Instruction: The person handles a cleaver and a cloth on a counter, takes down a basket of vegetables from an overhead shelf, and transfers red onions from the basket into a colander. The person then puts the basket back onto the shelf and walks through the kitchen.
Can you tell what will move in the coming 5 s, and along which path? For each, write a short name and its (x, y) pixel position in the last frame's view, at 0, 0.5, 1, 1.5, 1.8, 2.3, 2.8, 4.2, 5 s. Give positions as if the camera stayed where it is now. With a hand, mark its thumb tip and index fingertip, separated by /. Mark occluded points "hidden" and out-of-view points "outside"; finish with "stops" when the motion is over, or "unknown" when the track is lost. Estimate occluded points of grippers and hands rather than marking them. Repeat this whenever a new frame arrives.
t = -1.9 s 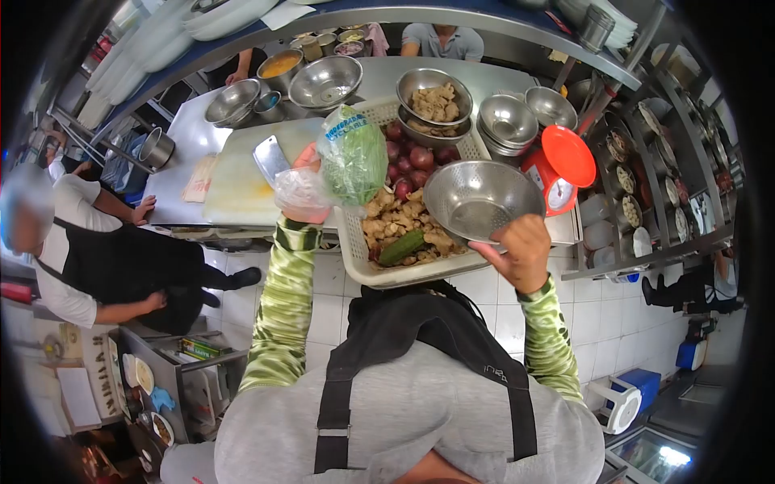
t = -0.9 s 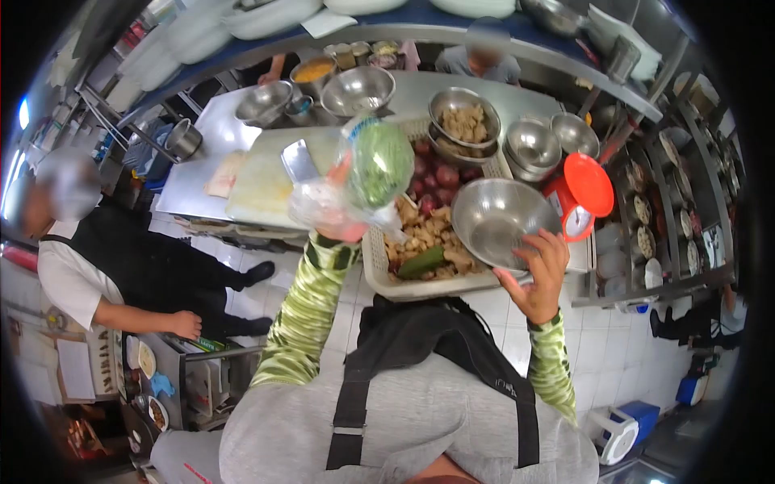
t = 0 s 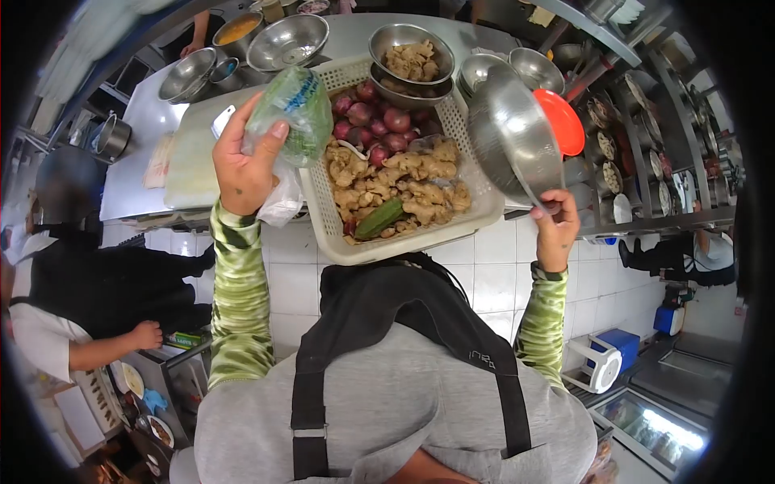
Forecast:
green vegetable in plastic bag: (292, 121) (396, 215) (382, 215) stops
steel colander: (515, 139) (551, 144) (458, 193) (478, 186) stops
red onion: hidden hidden hidden (418, 128) (496, 175) (469, 171) (469, 168) (464, 167) (463, 161)
red onion: hidden hidden hidden (391, 123) (468, 190) (442, 183) (448, 181) stops
red onion: hidden hidden hidden hidden (401, 120) (471, 214) (492, 188) (492, 181) (489, 177)
red onion: hidden hidden hidden hidden hidden hidden (366, 85) (500, 207) (501, 201)
red onion: hidden hidden hidden hidden hidden hidden hidden (376, 127) (479, 223)
left hand: (283, 126)/(269, 96) (376, 208)/(385, 187) (381, 111)/(357, 85) (418, 126)/(415, 114) (404, 125)/(384, 107) (373, 108)/(363, 79) (358, 77)/(361, 69) (366, 137)/(377, 113) (347, 139)/(349, 112)
right hand: (526, 208)/(544, 196) (552, 212)/(569, 203) (490, 258)/(512, 226) (499, 248)/(526, 222) (501, 252)/(524, 229) (494, 255)/(517, 231) stops

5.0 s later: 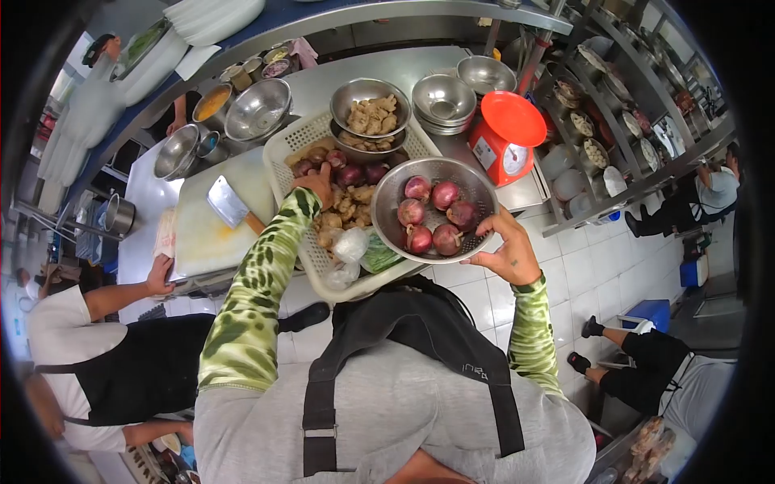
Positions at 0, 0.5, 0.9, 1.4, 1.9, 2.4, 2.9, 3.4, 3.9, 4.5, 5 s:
steel colander: (434, 209) (436, 209) (434, 210) (433, 210) (432, 211) (432, 209) (427, 205) (426, 204) (380, 183) (194, 240) (195, 233)
left hand: (324, 190)/(322, 164) (342, 150)/(339, 129) (343, 172)/(342, 172) (320, 168)/(318, 143) (349, 143)/(346, 129) (362, 179)/(341, 144) (320, 159)/(324, 156) (360, 180)/(353, 169) (350, 219)/(329, 170) (167, 261)/(173, 254) (221, 279)/(228, 276)
right hand: (467, 263)/(484, 235) (469, 262)/(486, 235) (468, 263)/(484, 233) (466, 261)/(480, 231) (466, 261)/(482, 230) (464, 259)/(480, 229) (459, 256)/(478, 229) (458, 258)/(473, 230) (412, 241)/(426, 217) (208, 269)/(211, 248) (498, 204)/(494, 213)

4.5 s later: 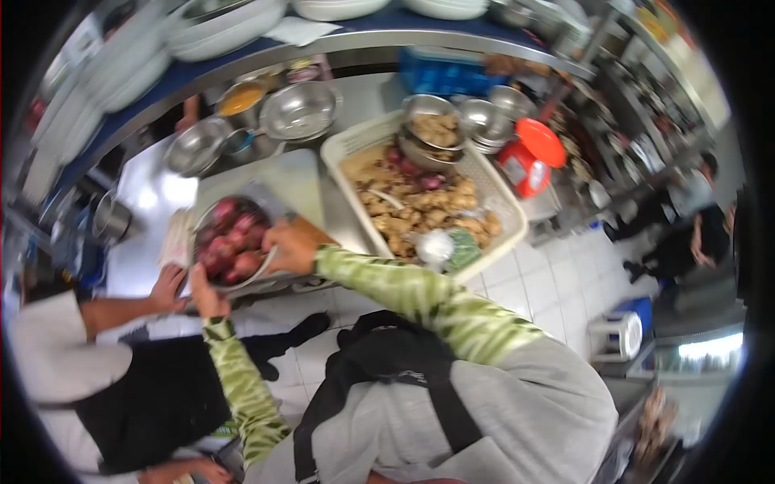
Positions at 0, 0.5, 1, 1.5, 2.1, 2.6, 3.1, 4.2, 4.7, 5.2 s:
green vegetable in plastic bag: (449, 248) (449, 248) (427, 262) (429, 318) (550, 466) hidden hidden hidden hidden hidden
white plastic vegetable basket: (424, 198) (424, 198) (422, 211) (424, 260) (546, 344) (665, 44) hidden hidden hidden hidden
left hand: (198, 266)/(203, 257) (282, 284)/(289, 281) (377, 267)/(382, 269) (369, 316)/(375, 309) outside unknown
right hand: (266, 273)/(270, 248) (539, 210)/(535, 217) (498, 234)/(496, 223) (501, 267)/(492, 259) (657, 359)/(649, 348) unknown

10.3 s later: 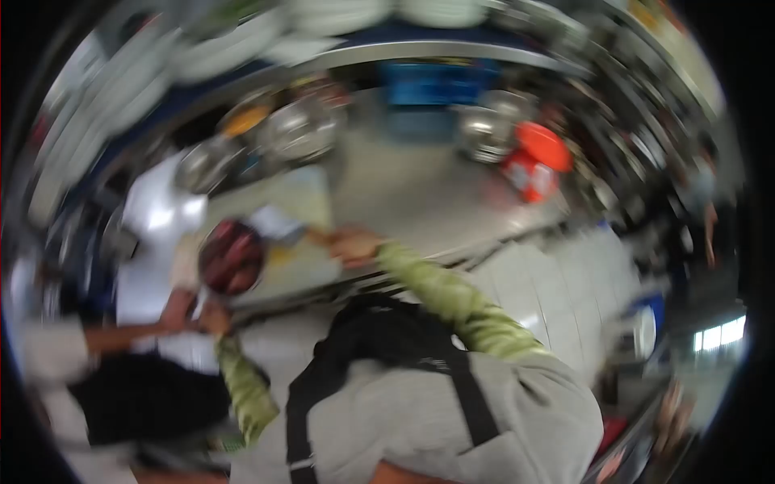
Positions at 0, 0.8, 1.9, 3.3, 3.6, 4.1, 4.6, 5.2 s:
left hand: (209, 300)/(209, 295) (308, 293)/(312, 300) (530, 281)/(528, 266) (616, 232)/(613, 232) (634, 237)/(632, 236) (668, 230)/(667, 231) (693, 223)/(693, 218) (703, 212)/(703, 206)
right hand: (330, 256)/(331, 256) (344, 266)/(338, 246) (601, 295)/(595, 282) (657, 313)/(655, 314) (672, 298)/(670, 298) (675, 297)/(674, 298) (693, 252)/(692, 253) (707, 224)/(706, 224)

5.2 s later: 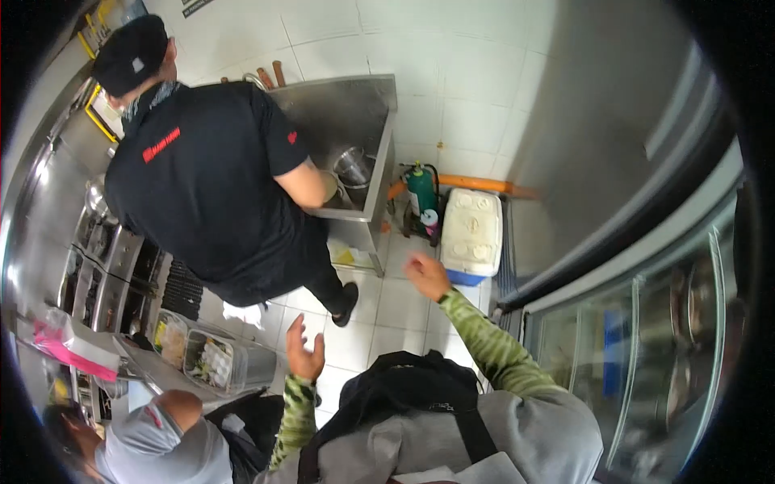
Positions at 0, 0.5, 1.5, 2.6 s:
knife with brown handle: (279, 74) (279, 74) (273, 67) (333, 34)
left hand: (317, 338)/(300, 317) (253, 268)/(240, 257) (366, 366)/(354, 376) (406, 371)/(399, 378)
right hand: (405, 272)/(409, 259) (322, 86)/(319, 81) (264, 76)/(259, 72) (334, 17)/(327, 15)

